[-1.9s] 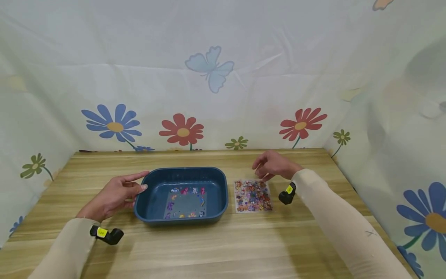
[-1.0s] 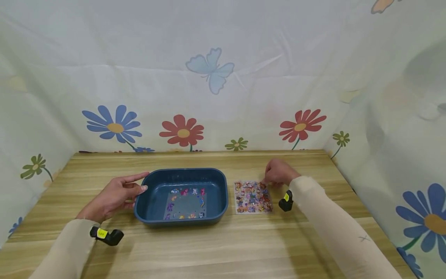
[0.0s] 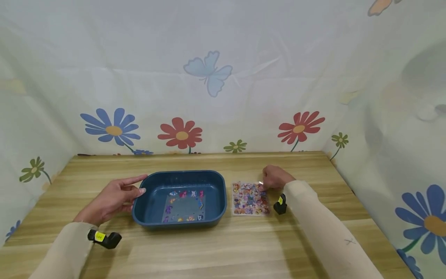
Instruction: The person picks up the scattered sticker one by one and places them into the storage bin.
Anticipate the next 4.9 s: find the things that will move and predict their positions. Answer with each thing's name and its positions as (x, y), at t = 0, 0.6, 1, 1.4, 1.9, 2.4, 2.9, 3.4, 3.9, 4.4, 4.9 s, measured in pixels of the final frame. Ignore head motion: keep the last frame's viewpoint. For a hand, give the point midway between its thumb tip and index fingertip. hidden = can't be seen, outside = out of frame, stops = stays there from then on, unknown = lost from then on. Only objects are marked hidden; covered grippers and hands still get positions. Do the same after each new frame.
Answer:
clear cartoon sticker sheet: (250, 198) (249, 198) (250, 196) (251, 192) (252, 191) (252, 188) (254, 185) (255, 183) (253, 182) (251, 184) (246, 185)
right hand: (258, 185) (258, 184) (258, 181) (259, 179) (260, 174) (260, 172) (262, 169) (262, 168) (261, 167) (258, 168) (253, 168)

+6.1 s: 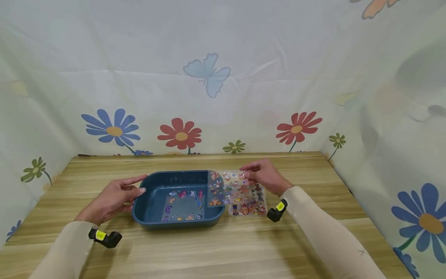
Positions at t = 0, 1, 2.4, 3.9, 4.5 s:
clear cartoon sticker sheet: (229, 188) (214, 191) (194, 193) (184, 202) (182, 205)
right hand: (238, 171) (225, 173) (206, 174) (194, 183) (193, 185)

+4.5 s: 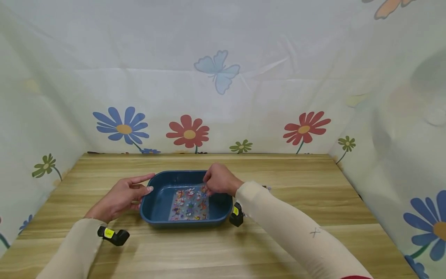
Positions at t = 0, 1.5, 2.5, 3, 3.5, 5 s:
right hand: (201, 184) (202, 185) (202, 187) (206, 187) (207, 184) (222, 174)

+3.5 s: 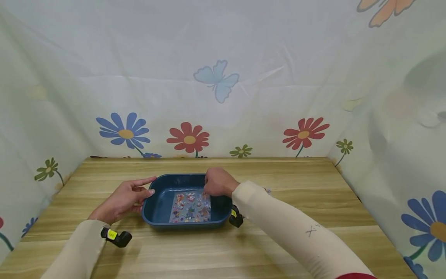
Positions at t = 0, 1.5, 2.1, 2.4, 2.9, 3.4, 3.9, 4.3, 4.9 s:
right hand: (207, 188) (222, 178) (242, 182) (256, 187) (258, 192) (258, 190) (258, 190) (258, 188) (258, 185)

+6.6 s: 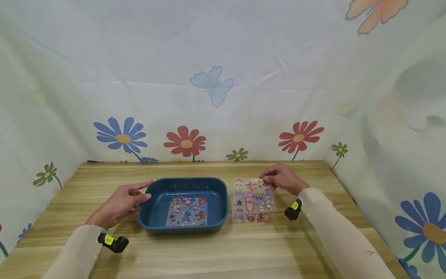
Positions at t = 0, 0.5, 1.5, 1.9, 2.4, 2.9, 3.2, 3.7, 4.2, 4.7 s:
clear cartoon sticker sheet: (254, 195) (253, 194) (239, 195) (233, 196) (225, 195) (218, 196) (214, 197) (207, 198) (199, 200) (190, 203)
right hand: (256, 177) (255, 174) (241, 175) (235, 175) (228, 175) (223, 177) (220, 177) (214, 178) (207, 179) (200, 180)

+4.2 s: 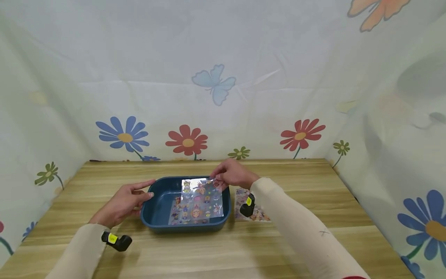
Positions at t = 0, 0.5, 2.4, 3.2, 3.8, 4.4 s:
clear cartoon sticker sheet: (201, 198) (193, 201) (190, 208) stops
right hand: (209, 178) (202, 179) (197, 190) (198, 191) (199, 188) (200, 185)

